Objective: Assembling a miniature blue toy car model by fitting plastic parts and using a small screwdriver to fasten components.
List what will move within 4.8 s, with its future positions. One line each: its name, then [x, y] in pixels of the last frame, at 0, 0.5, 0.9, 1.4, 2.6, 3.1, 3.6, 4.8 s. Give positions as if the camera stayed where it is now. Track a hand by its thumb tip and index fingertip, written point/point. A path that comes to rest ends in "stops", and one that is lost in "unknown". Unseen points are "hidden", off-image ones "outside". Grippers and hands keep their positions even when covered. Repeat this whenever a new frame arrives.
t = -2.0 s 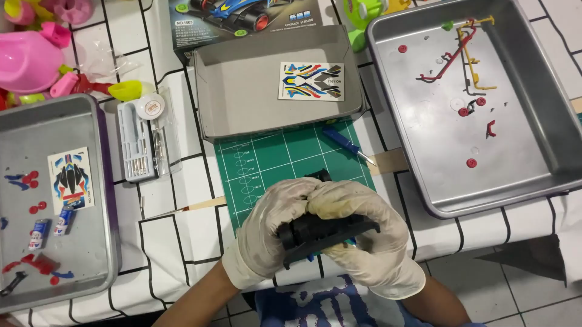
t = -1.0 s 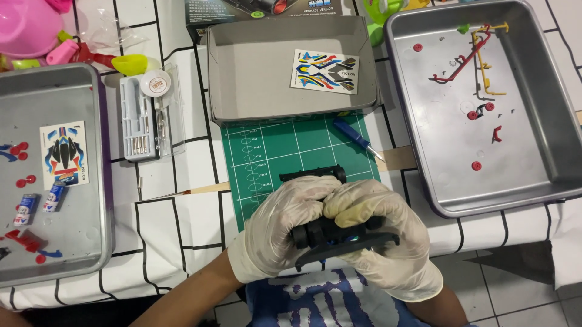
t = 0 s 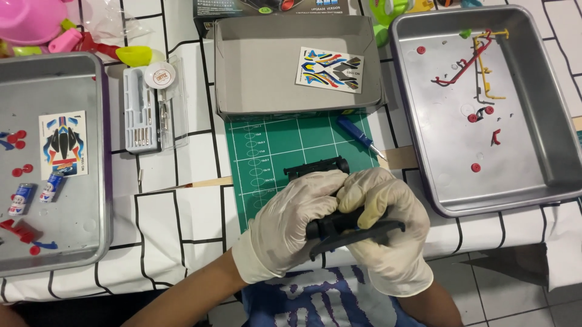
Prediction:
blue toy car with black chassis: [341, 218] [335, 209] [324, 198] [311, 169] [304, 178] [307, 162] [329, 153] [335, 155]
small black plastic clip: [480, 113] [480, 113] [480, 113] hidden hidden hidden [461, 143] hidden
left hand: [348, 229]/[356, 183] [338, 224]/[337, 189] [331, 206]/[327, 208] [313, 162]/[295, 140] [311, 154]/[302, 150] [310, 149]/[300, 130] [336, 167]/[327, 143] [331, 166]/[332, 139]
right hand: [347, 224]/[367, 222] [338, 214]/[360, 206] [367, 240]/[354, 171] [312, 204]/[321, 164] [482, 124]/[472, 108] unknown

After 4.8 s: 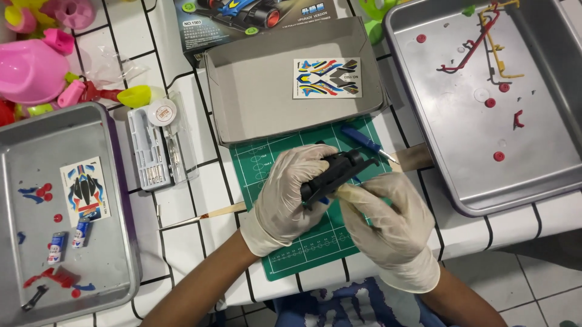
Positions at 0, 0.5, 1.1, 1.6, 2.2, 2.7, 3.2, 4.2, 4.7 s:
blue toy car with black chassis: [331, 178] [330, 179] [328, 176] [324, 176] [321, 175] [322, 184] [315, 192] [301, 172] [306, 174]
left hand: [329, 189]/[326, 162] [332, 189]/[325, 166] [325, 188]/[319, 163] [324, 185]/[317, 162] [329, 186]/[313, 162] [324, 195]/[325, 168] [329, 197]/[316, 169] [304, 186]/[297, 162] [318, 188]/[294, 165]
right hand: [346, 188]/[345, 185] [348, 178]/[382, 172] [346, 190]/[347, 190] [336, 189]/[344, 193] [341, 185]/[340, 185] [340, 194]/[384, 190] [334, 194]/[319, 184] [317, 181]/[318, 168] [335, 179]/[335, 151]

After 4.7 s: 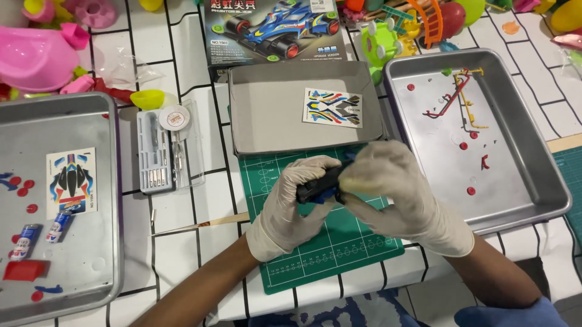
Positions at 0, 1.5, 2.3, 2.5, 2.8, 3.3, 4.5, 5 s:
blue toy car with black chassis: [326, 183] [338, 207] [342, 202] [342, 204] [344, 207] [346, 202] [314, 176] [294, 165]
left hand: [339, 196]/[324, 172] [342, 240]/[335, 210] [347, 238]/[332, 198] [355, 238]/[333, 194] [328, 207]/[301, 154] [352, 229]/[346, 183] [312, 185]/[311, 167] [269, 154]/[294, 146]
right hand: [345, 193]/[353, 165] [348, 224]/[333, 167] [358, 224]/[338, 171] [360, 233]/[348, 176] [358, 229]/[353, 176] [356, 228]/[352, 174] [342, 211]/[335, 154] [336, 230]/[349, 217]

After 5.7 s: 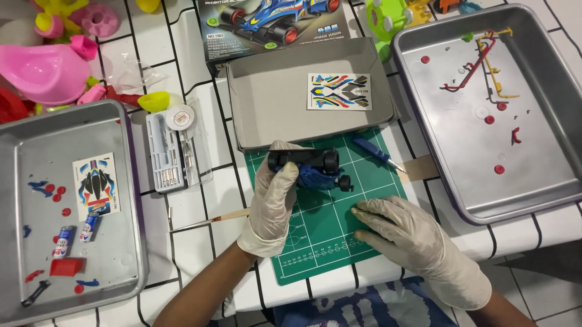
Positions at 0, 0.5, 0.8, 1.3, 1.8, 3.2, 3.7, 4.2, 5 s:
blue toy car with black chassis: [307, 169] [340, 186] [340, 187] [343, 191] [343, 191] [350, 191] [347, 200] [329, 182] [338, 179]
small black plastic clip: [354, 208] [351, 206] [342, 200] hidden hidden hidden hidden hidden hidden
left hand: [295, 164]/[304, 155] [337, 194]/[335, 178] [336, 199]/[336, 176] [340, 203]/[340, 178] [342, 203]/[343, 178] [341, 209]/[350, 177] [350, 212]/[347, 179] [333, 199]/[327, 166] [314, 212]/[297, 169]
right hand: [356, 223]/[355, 209] [349, 216]/[360, 212] [341, 199]/[354, 193] [351, 209]/[379, 176] [347, 200]/[369, 166] [345, 204]/[373, 176] [343, 206]/[370, 180] [345, 204]/[368, 144] [410, 213]/[399, 184]

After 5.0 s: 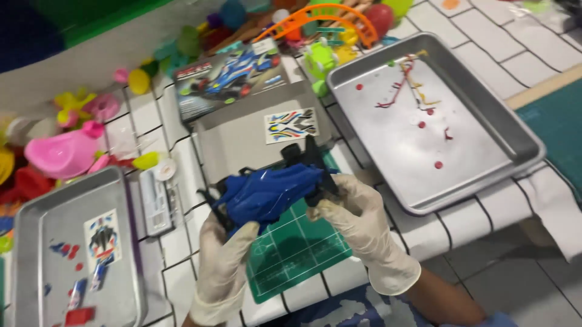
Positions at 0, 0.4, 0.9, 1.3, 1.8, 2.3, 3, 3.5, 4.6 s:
blue toy car with black chassis: [268, 191] [280, 215] [299, 211] stops
small red round roller: [438, 165] [438, 165] [438, 165] [438, 165] [438, 165] [446, 161] [343, 216] stops
left hand: [256, 221]/[247, 191] [261, 260]/[240, 227] [303, 261]/[284, 241] [293, 255]/[264, 226] [304, 260]/[285, 204] [341, 263]/[320, 192] [323, 265]/[316, 190] stops
right hand: [320, 206]/[317, 186] [319, 195]/[321, 177] [455, 140]/[449, 126] [440, 154]/[434, 140] [445, 163]/[432, 147] [450, 166]/[440, 159] [343, 222]/[346, 215] [342, 219]/[344, 211] [341, 216]/[340, 208]

